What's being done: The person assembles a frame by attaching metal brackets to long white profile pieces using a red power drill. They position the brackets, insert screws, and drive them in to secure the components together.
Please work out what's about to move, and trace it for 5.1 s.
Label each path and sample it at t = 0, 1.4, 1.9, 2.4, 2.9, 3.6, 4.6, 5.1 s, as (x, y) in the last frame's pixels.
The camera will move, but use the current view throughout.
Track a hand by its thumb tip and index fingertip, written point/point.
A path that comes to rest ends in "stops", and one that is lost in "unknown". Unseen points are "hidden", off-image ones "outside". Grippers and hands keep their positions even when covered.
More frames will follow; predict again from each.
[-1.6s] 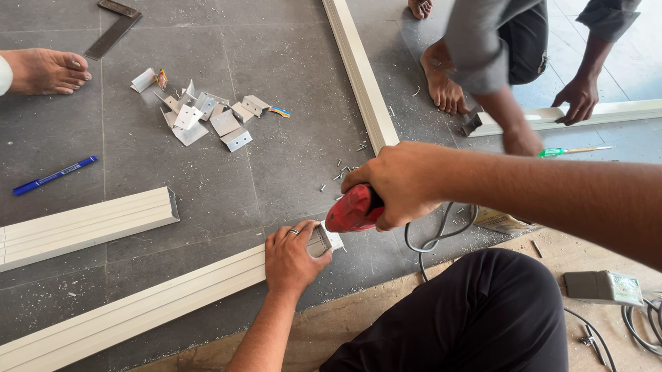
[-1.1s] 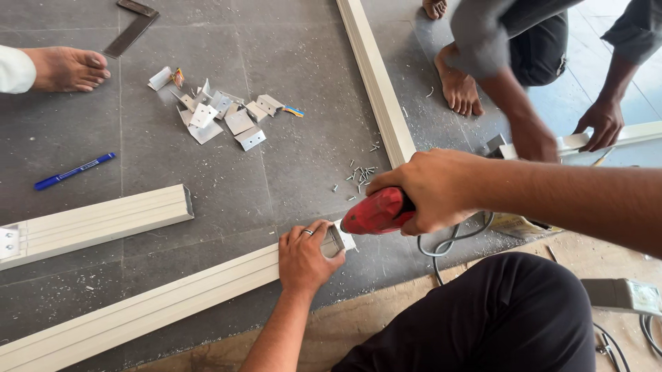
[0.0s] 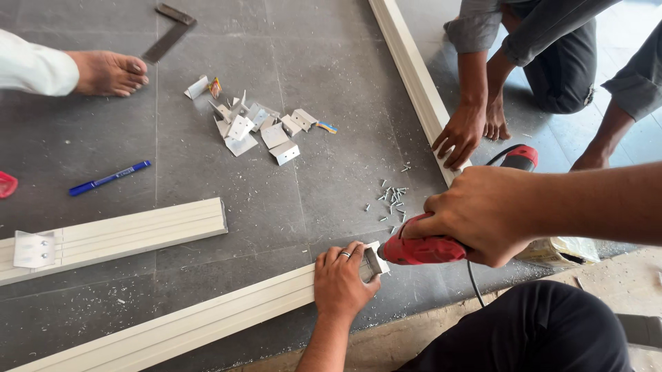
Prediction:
red power drill: (429, 242) (458, 247) (455, 243) (428, 240) (420, 238) (431, 246) (425, 242) (448, 246)
right hand: (464, 246)/(407, 232) (456, 265)/(424, 239) (446, 257)/(428, 240) (461, 271)/(426, 217) (458, 272)/(417, 225) (475, 262)/(421, 229) (470, 269)/(424, 222) (454, 263)/(427, 236)

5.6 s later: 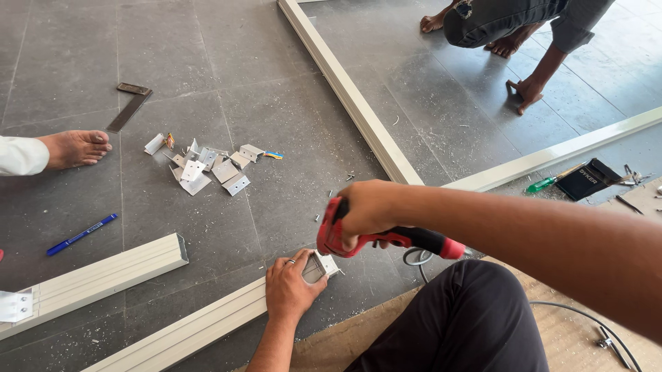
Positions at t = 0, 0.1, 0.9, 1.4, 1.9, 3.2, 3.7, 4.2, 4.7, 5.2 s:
red power drill: (357, 231) (365, 228) (409, 213) (425, 183) (410, 186) (371, 222) (371, 225) (383, 214) (355, 221) (338, 224)
metal angle bracket: (326, 265) (327, 263) (299, 232) (311, 265) stops
small silver screw: hidden hidden hidden hidden hidden (274, 203) (274, 216) (317, 247) (315, 254) hidden
left hand: (325, 279)/(311, 251) (326, 280)/(311, 251) (303, 246)/(292, 235) (308, 291)/(290, 256) (313, 229)/(305, 220) (267, 205)/(273, 201) (268, 218)/(274, 216) (300, 253)/(318, 247) (299, 255)/(316, 252) (323, 285)/(307, 242)
right hand: (353, 247)/(342, 227) (365, 241)/(355, 217) (420, 207)/(403, 204) (445, 195)/(415, 179) (429, 196)/(403, 183) (389, 230)/(370, 220) (389, 240)/(367, 212) (397, 227)/(373, 204) (373, 236)/(346, 208) (364, 239)/(343, 214)

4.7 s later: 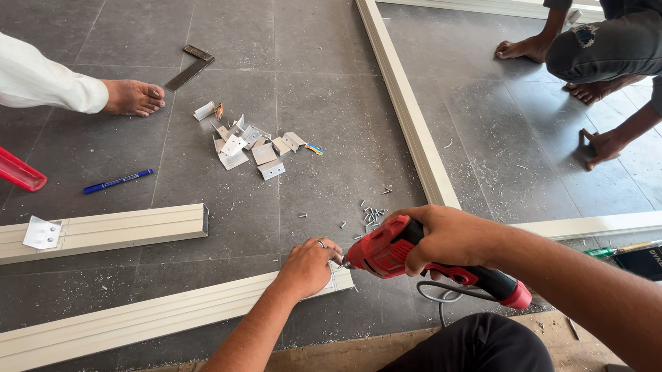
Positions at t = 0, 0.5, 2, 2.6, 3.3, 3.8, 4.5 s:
red power drill: (393, 250) (373, 248) (362, 244) (363, 244) (372, 244) (361, 242) (362, 249)
left hand: (320, 263)/(337, 264) (338, 301)/(332, 252) (335, 300)/(321, 261) (322, 301)/(312, 257) (329, 297)/(319, 258) (330, 294)/(320, 257) (330, 291)/(319, 256)
right hand: (410, 273)/(385, 233) (400, 274)/(380, 238) (393, 268)/(372, 233) (391, 269)/(370, 229) (388, 271)/(365, 237) (371, 264)/(365, 238) (397, 273)/(365, 235)

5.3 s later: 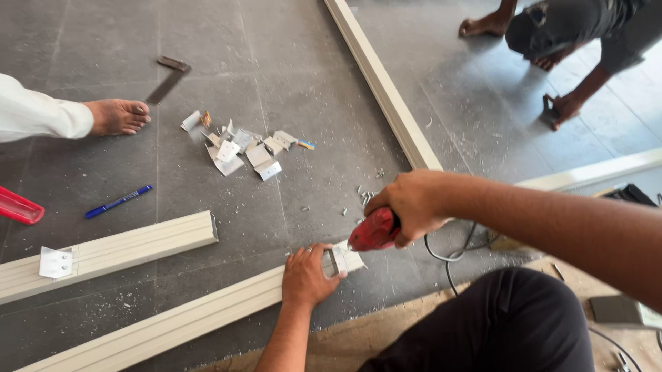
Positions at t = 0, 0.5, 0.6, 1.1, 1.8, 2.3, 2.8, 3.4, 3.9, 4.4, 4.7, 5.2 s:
red power drill: (375, 229) (370, 235) (371, 232) (373, 235) (372, 233) (378, 225) (391, 224) (431, 227) (454, 215) (457, 199) (483, 194) (496, 189)
metal angle bracket: (340, 258) (342, 259) (343, 258) (342, 259) (343, 255) (343, 257) (345, 255) (353, 249) (353, 248) (349, 250) stops
left hand: (345, 275)/(329, 247) (346, 276)/(330, 249) (346, 276)/(329, 248) (347, 276)/(329, 248) (348, 275)/(330, 247) (348, 276)/(329, 246) (354, 274)/(334, 234) (354, 257)/(349, 235) (359, 256)/(350, 242) (371, 251)/(367, 235) (396, 249)/(390, 244) (405, 255)/(401, 248)
right hand: (405, 250)/(372, 221) (403, 251)/(366, 220) (400, 248)/(368, 221) (401, 253)/(369, 222) (403, 258)/(375, 221) (387, 241)/(379, 223) (396, 239)/(389, 227) (430, 230)/(422, 219) (477, 208)/(448, 213) (480, 201)/(448, 193) (512, 200)/(475, 187) (526, 203)/(485, 180)

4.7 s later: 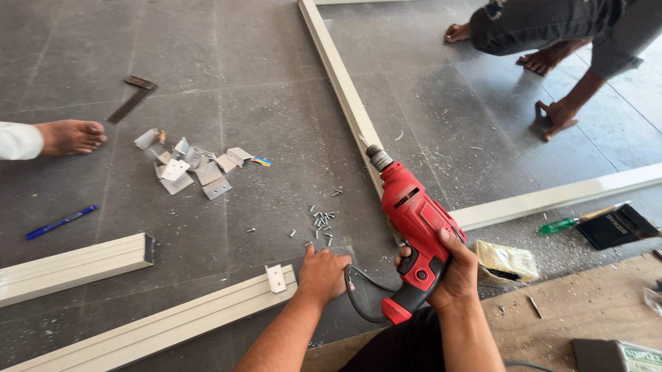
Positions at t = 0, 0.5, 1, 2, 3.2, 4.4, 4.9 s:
red power drill: (417, 222) (426, 218) (390, 234) (339, 264) (352, 245) (383, 224) (328, 245)
small silver screw: hidden hidden (269, 200) (241, 225) (263, 190) (278, 232) (257, 270)
left hand: (346, 275)/(341, 270) (357, 282)/(353, 274) (268, 202)/(270, 197) (231, 224)/(240, 222) (297, 306)/(280, 263) (293, 301)/(277, 267) (291, 300)/(278, 266)
right hand: (443, 233)/(413, 213) (452, 238)/(420, 206) (407, 266)/(397, 211) (367, 273)/(342, 243) (372, 248)/(350, 240) (387, 223)/(386, 216) (311, 248)/(322, 231)

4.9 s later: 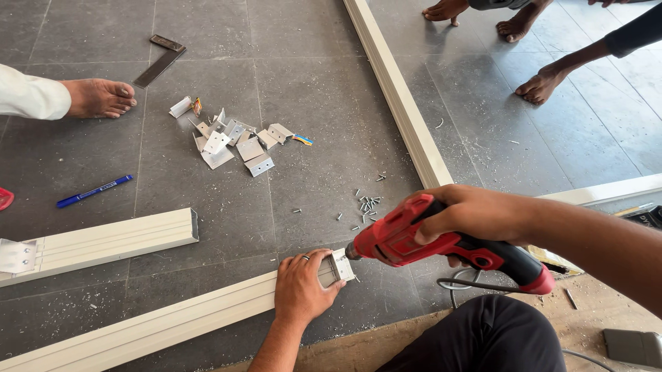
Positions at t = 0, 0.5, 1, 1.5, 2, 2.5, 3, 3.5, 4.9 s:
red power drill: (419, 236) (402, 234) (363, 235) (353, 241) (355, 238) (400, 238) (447, 211) (423, 211) (403, 235)
small silver screw: hidden hidden hidden hidden hidden hidden hidden (333, 213) (294, 200)
left hand: (344, 285)/(328, 251) (344, 285)/(329, 248) (344, 282)/(327, 250) (343, 283)/(327, 249) (343, 282)/(327, 251) (338, 289)/(329, 245) (326, 250)/(325, 238) (335, 213)/(327, 213) (282, 200)/(289, 201)
right hand: (410, 239)/(403, 220) (398, 241)/(391, 223) (370, 247)/(368, 225) (375, 262)/(360, 228) (376, 266)/(361, 226) (409, 256)/(388, 228) (464, 215)/(445, 213) (434, 218)/(416, 207) (424, 256)/(395, 225)

